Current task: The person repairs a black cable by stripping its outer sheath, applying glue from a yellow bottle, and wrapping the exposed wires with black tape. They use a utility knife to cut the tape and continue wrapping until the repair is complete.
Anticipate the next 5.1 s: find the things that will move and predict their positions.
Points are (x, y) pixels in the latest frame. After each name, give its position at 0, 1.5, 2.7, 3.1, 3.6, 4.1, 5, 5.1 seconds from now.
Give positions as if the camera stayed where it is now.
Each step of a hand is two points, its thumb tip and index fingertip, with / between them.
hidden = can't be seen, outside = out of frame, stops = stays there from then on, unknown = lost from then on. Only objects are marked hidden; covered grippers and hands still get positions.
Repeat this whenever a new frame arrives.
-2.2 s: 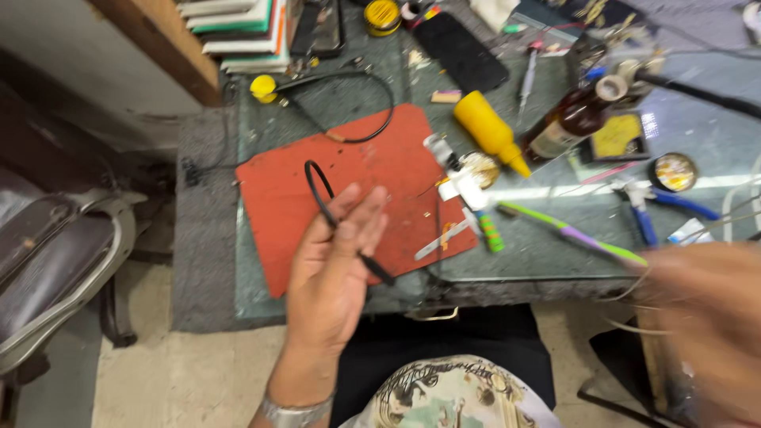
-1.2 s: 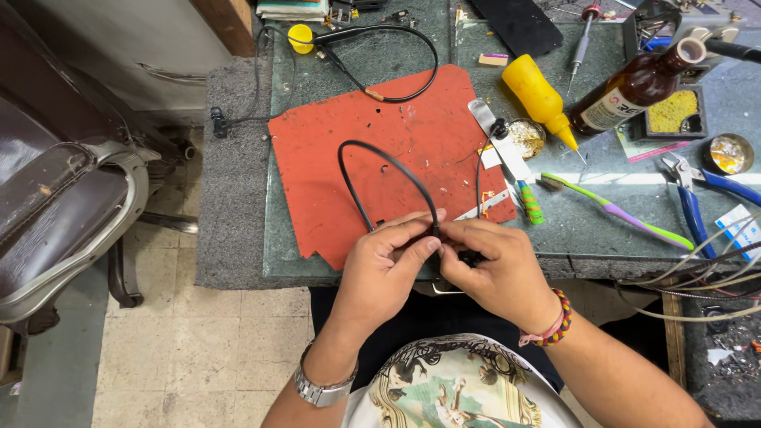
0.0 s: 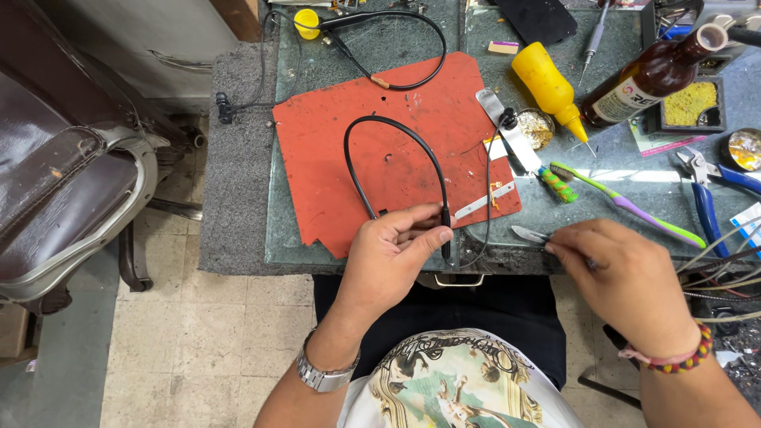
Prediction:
black neckband earphone cable: (416, 139) (420, 160) (406, 163) (409, 162) (463, 144) (448, 145) (476, 149) (479, 151)
steel scalpel blade: (531, 235) (539, 209) hidden (526, 222) (541, 241) hidden hidden hidden
left hand: (446, 233)/(443, 206) (455, 233)/(453, 210) (449, 226)/(451, 207) (451, 230)/(456, 211) (429, 220)/(455, 200) (428, 212)/(439, 206) (436, 220)/(451, 219) (438, 223)/(451, 222)
right hand: (555, 248)/(557, 238) (466, 227)/(467, 209) (490, 224)/(489, 206) (535, 239)/(531, 215) (548, 247)/(558, 237) (545, 260)/(544, 229) (496, 239)/(490, 228) (481, 239)/(481, 226)

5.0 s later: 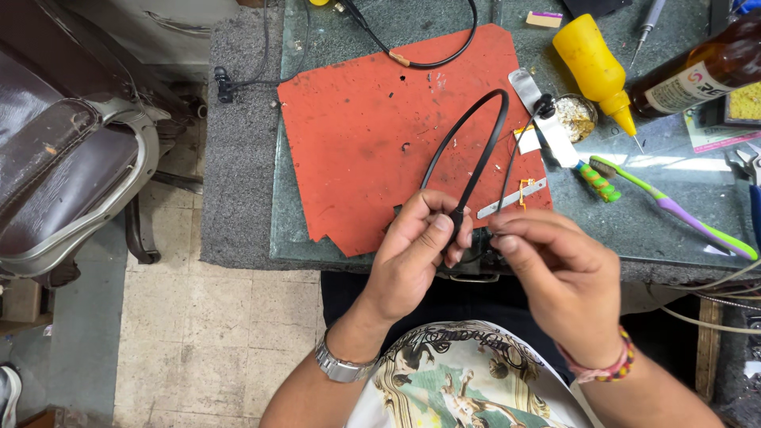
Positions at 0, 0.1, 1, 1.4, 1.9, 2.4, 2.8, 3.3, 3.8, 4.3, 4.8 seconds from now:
black neckband earphone cable: (492, 140) (496, 142) (508, 149) (518, 154) (532, 161) (536, 163) (538, 163) (526, 160) (512, 164) (486, 162) (472, 161)
left hand: (444, 218)/(460, 216) (446, 220)/(460, 219) (449, 228)/(463, 219) (457, 236)/(470, 222) (463, 238)/(473, 224) (465, 239)/(479, 225) (468, 240)/(480, 226) (461, 234)/(474, 226) (462, 248)/(478, 250) (454, 251)/(495, 213) (448, 247)/(490, 192)
right hand: (508, 240)/(503, 227) (493, 240)/(493, 225) (479, 241)/(483, 221) (482, 243)/(486, 226) (486, 249)/(488, 235) (488, 250)/(490, 236) (489, 248)/(489, 234) (485, 241)/(484, 229) (488, 257)/(482, 244) (486, 256)/(477, 244) (474, 255)/(463, 239)

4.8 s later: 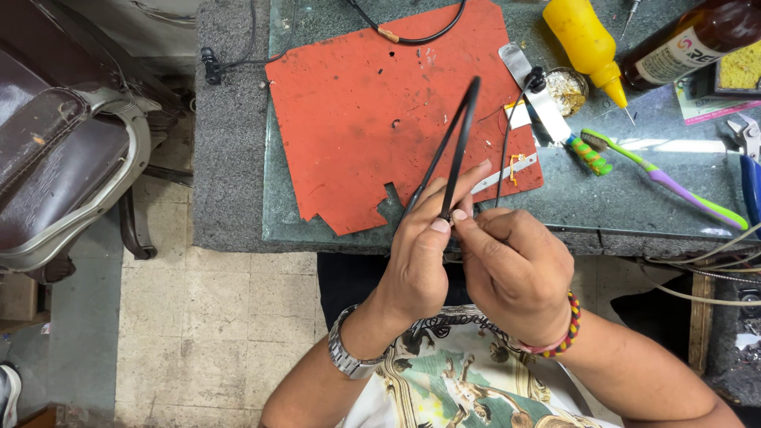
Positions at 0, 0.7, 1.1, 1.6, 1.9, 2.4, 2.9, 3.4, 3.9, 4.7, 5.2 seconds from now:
black neckband earphone cable: (464, 137) (443, 141) (442, 134) (408, 119) (452, 113) (463, 116) (479, 118) (477, 118) (453, 117) (436, 117) (431, 117)
left hand: (441, 224)/(482, 168) (438, 232)/(465, 161) (448, 217)/(462, 145) (448, 198)/(446, 175) (444, 198)/(447, 179) (442, 200)/(449, 177) (441, 201)/(456, 178) (442, 199)/(454, 175) (444, 200)/(442, 187) (439, 195)/(432, 178) (440, 195)/(434, 181)
right hand: (468, 232)/(456, 215) (463, 233)/(459, 217) (470, 216)/(464, 197) (468, 206)/(471, 185) (476, 199)/(477, 185) (474, 194)/(476, 182) (476, 201)/(476, 187) (477, 199)/(477, 182) (472, 206)/(475, 190) (466, 200)/(464, 188) (468, 199)/(462, 185)

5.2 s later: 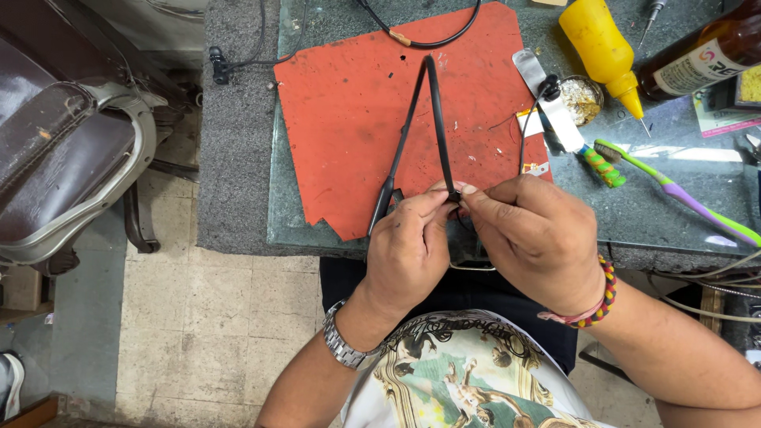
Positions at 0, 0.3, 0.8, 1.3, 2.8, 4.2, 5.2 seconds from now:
black neckband earphone cable: (439, 125) (459, 127) (445, 126) (443, 120) (432, 127) (450, 126) (435, 130)
steel scalpel blade: hidden hidden hidden hidden hidden (469, 177) (518, 156)
left hand: (446, 203)/(441, 190) (446, 207)/(443, 199) (443, 205)/(439, 197) (451, 197)/(441, 169) (456, 201)/(442, 168) (464, 204)/(444, 136) (453, 205)/(462, 180)
right hand: (474, 208)/(468, 195) (479, 216)/(473, 200) (478, 210)/(466, 200) (477, 197)/(476, 173) (482, 194)/(476, 172) (488, 190)/(475, 172) (588, 111)/(608, 98)

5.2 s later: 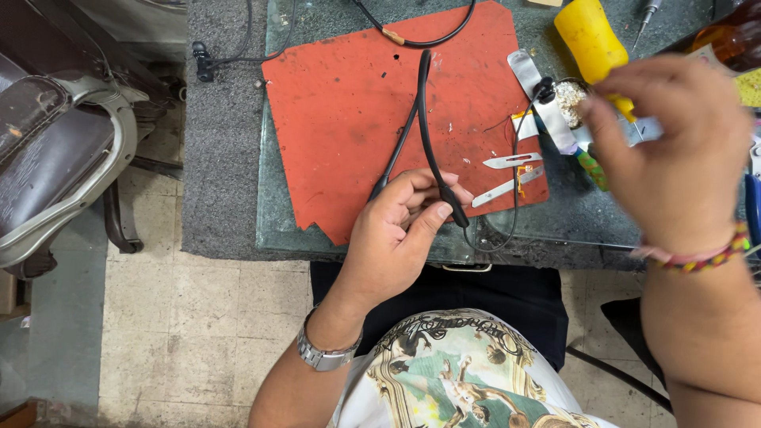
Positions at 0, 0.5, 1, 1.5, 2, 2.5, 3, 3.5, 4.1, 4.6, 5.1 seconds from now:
black neckband earphone cable: (424, 131) (409, 132) (412, 132) (414, 134) (415, 132) (413, 131) (410, 131) (407, 131) (401, 130) (405, 125) (411, 122)
yellow squeeze bottle: (593, 48) (618, 25) (591, 152) (583, 170) (587, 172) (591, 183) (595, 195) (598, 211) (594, 225) outside outside
right hand: (577, 114)/(597, 102) (597, 31)/(641, 13) (615, 154)/(595, 142) (585, 181)/(587, 155) (586, 188)/(594, 158) (590, 195)/(600, 167) (590, 210)/(602, 180) (592, 223)/(605, 191) (587, 239)/(599, 199) outside (727, 146)/(742, 119)

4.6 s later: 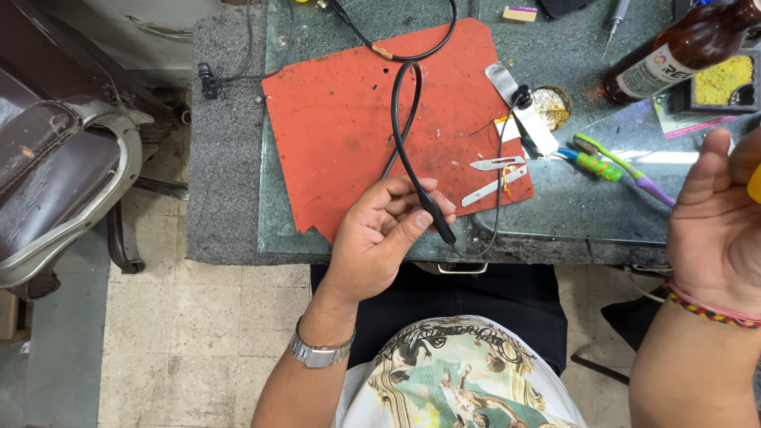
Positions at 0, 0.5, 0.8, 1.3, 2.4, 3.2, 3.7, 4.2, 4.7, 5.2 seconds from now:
black neckband earphone cable: (397, 137) (403, 134) (403, 134) (406, 135) (408, 136) (424, 141) (425, 144) (444, 149) (441, 150) (451, 155)
yellow squeeze bottle: (755, 183) (730, 127) (712, 133) (709, 130) (685, 137) stops
steel scalpel blade: (493, 185) (493, 185) (493, 185) (493, 185) (486, 203) (448, 195) (444, 203) hidden hidden hidden
left hand: (425, 216)/(433, 188) (429, 218)/(434, 189) (429, 218)/(435, 190) (431, 218)/(437, 191) (435, 219)/(438, 189) (442, 221)/(446, 201) (438, 217)/(443, 198) (437, 220)/(446, 197) (440, 220)/(446, 199) (446, 225)/(438, 214)
right hand: outside/(755, 162) (700, 148)/(714, 124) (698, 146)/(717, 121) (690, 151)/(735, 134) (506, 213)/(499, 199) (468, 219)/(465, 199) (463, 220)/(456, 207) (465, 228)/(465, 215) (469, 229)/(463, 212) (483, 233)/(474, 215)

